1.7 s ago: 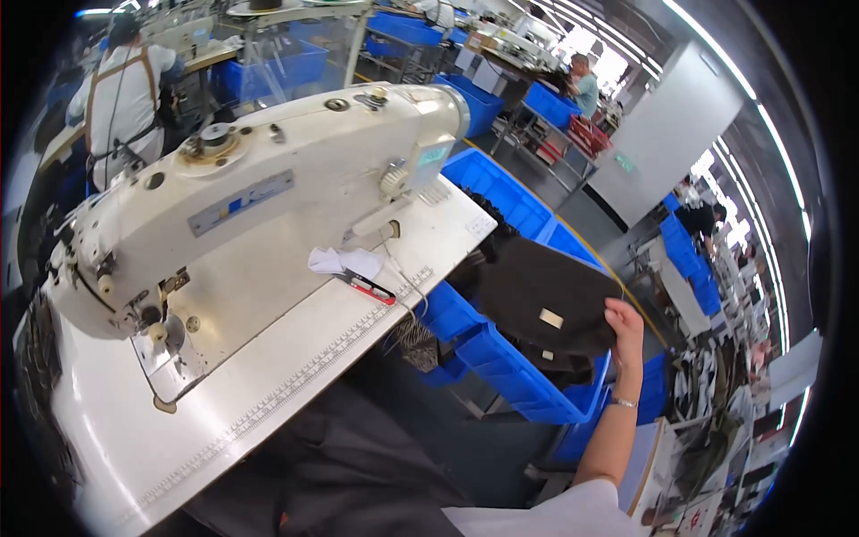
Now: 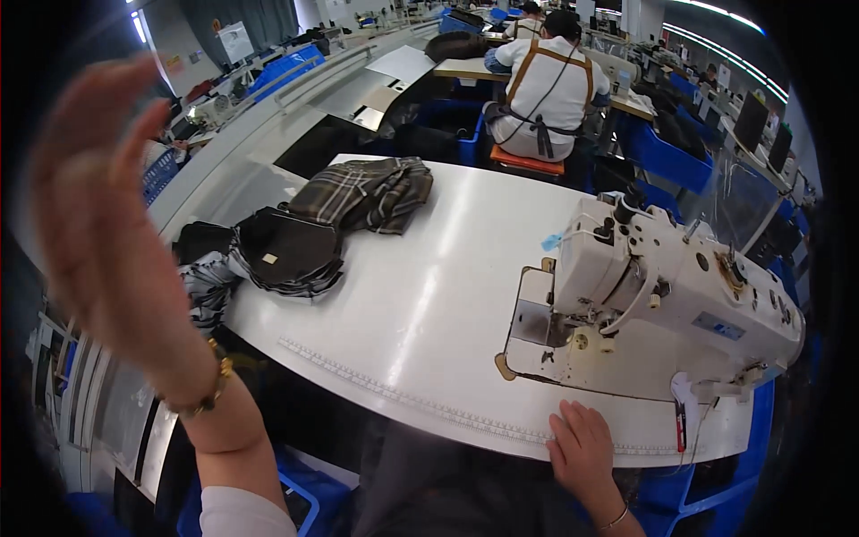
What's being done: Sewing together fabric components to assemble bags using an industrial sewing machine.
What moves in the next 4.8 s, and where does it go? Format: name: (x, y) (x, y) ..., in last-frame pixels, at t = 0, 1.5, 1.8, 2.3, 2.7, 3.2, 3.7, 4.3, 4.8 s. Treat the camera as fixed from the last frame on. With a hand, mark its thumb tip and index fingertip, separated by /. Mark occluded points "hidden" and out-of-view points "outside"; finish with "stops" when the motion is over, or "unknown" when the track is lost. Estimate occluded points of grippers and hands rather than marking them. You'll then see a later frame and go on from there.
brown plaid fabric panel: (342, 192) (413, 399) (426, 431) hidden hidden hidden hidden hidden hidden
black fabric panel with gold tag: (289, 247) (303, 241) (282, 217) (461, 407) (490, 446) (491, 463) (493, 464) stops
left hand: (285, 124)/(289, 84) (331, 279)/(326, 257) (272, 226)/(270, 225) (525, 444)/(528, 427) (480, 419)/(472, 384) (484, 442)/(492, 427) (487, 428)/(481, 420) (506, 441)/(515, 430) (513, 438)/(505, 432)
right hand: (556, 446)/(562, 422) (525, 397)/(530, 393) (522, 396)/(528, 392) (540, 407)/(535, 402) (533, 414)/(535, 418) (531, 429)/(535, 434) (536, 441)/(548, 445) (538, 450)/(549, 448) (545, 438)/(557, 438)

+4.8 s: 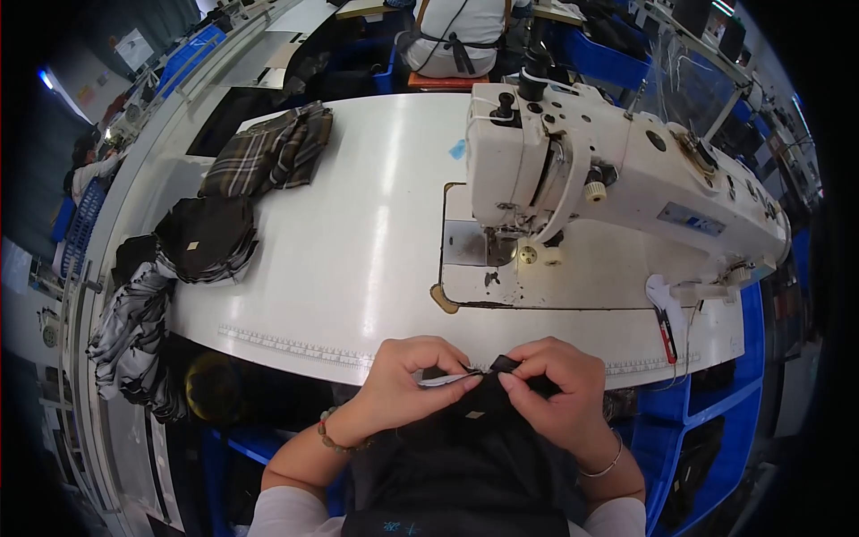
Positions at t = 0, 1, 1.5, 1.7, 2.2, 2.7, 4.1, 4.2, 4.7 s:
black fabric panel with gold tag: (470, 409) (468, 402) (473, 406) (462, 418) (469, 407) (475, 405) (491, 405) (491, 405) (480, 406)
left hand: (471, 384)/(460, 380) (454, 365)/(451, 359) (451, 374)/(448, 371) (445, 367)/(442, 364) (448, 376)/(448, 373) (456, 386)/(457, 383) (464, 399)/(466, 398) (464, 397)/(465, 397) (457, 391)/(457, 388)
right hand: (506, 380)/(519, 379) (508, 390)/(515, 384) (519, 391)/(512, 387) (511, 410)/(510, 398) (509, 402)/(522, 399) (509, 408)/(509, 386) (514, 406)/(512, 402) (510, 406)/(508, 401) (500, 403)/(510, 394)

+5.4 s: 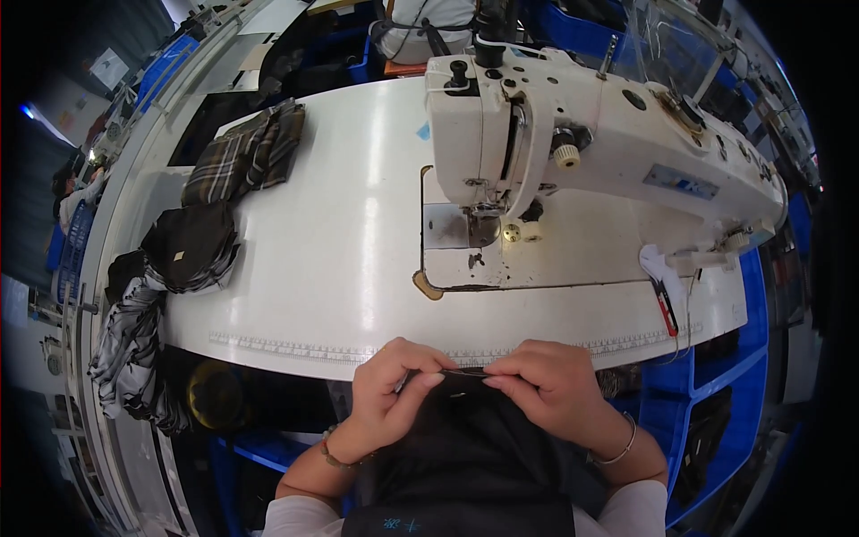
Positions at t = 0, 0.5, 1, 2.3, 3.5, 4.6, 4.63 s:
brown plaid fabric panel: hidden (357, 356) (392, 318) (400, 304) (401, 298) (323, 290) (323, 290)
black fabric panel with gold tag: (463, 389) (348, 309) (390, 273) (394, 262) (386, 225) stops
left hand: (433, 371)/(435, 369) (414, 262)/(417, 255) (449, 223)/(461, 210) (456, 213)/(466, 191) (432, 247)/(438, 237) (451, 261)/(463, 244) (452, 262)/(465, 245)
right hand: (488, 381)/(493, 368) (435, 319)/(419, 307) (483, 287)/(468, 264) (496, 272)/(475, 244) (474, 295)/(461, 273) (483, 289)/(472, 265) (483, 290)/(469, 262)

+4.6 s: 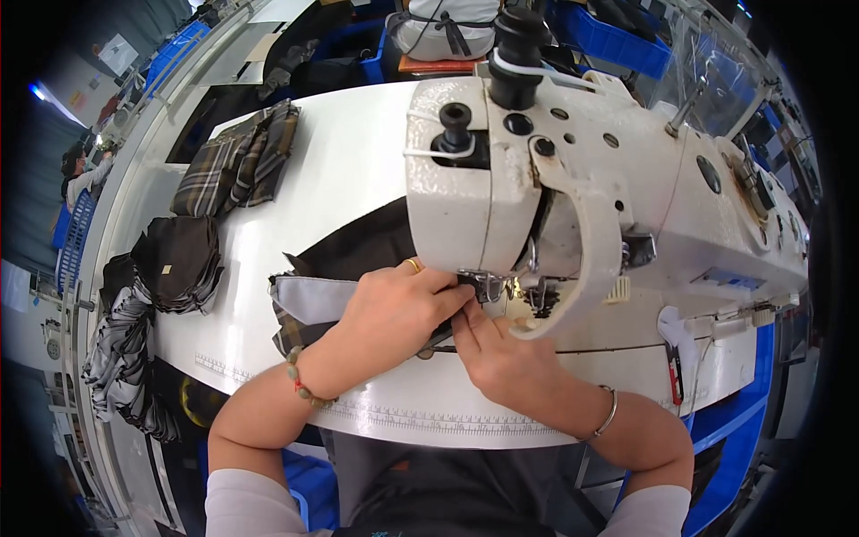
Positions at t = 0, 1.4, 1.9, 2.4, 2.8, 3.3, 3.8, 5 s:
brown plaid fabric panel: (298, 336) (291, 343) (328, 375) (369, 406) (374, 404) (379, 407) (378, 432) hidden
black fabric panel with gold tag: (373, 262) (364, 262) (365, 265) (376, 278) (378, 280) (384, 288) (384, 303) (398, 313)
left hand: (443, 313)/(460, 293) (444, 310)/(464, 281) (426, 312)/(449, 280) (440, 329)/(453, 303) (447, 318)/(453, 299) (414, 349)/(449, 308) (431, 362)/(439, 346) (431, 395)/(459, 363)
right hand: (476, 343)/(464, 311) (486, 330)/(469, 302) (478, 343)/(467, 310) (473, 357)/(464, 324) (475, 349)/(467, 317) (445, 358)/(442, 337) (455, 385)/(455, 364) (460, 417)/(468, 401)

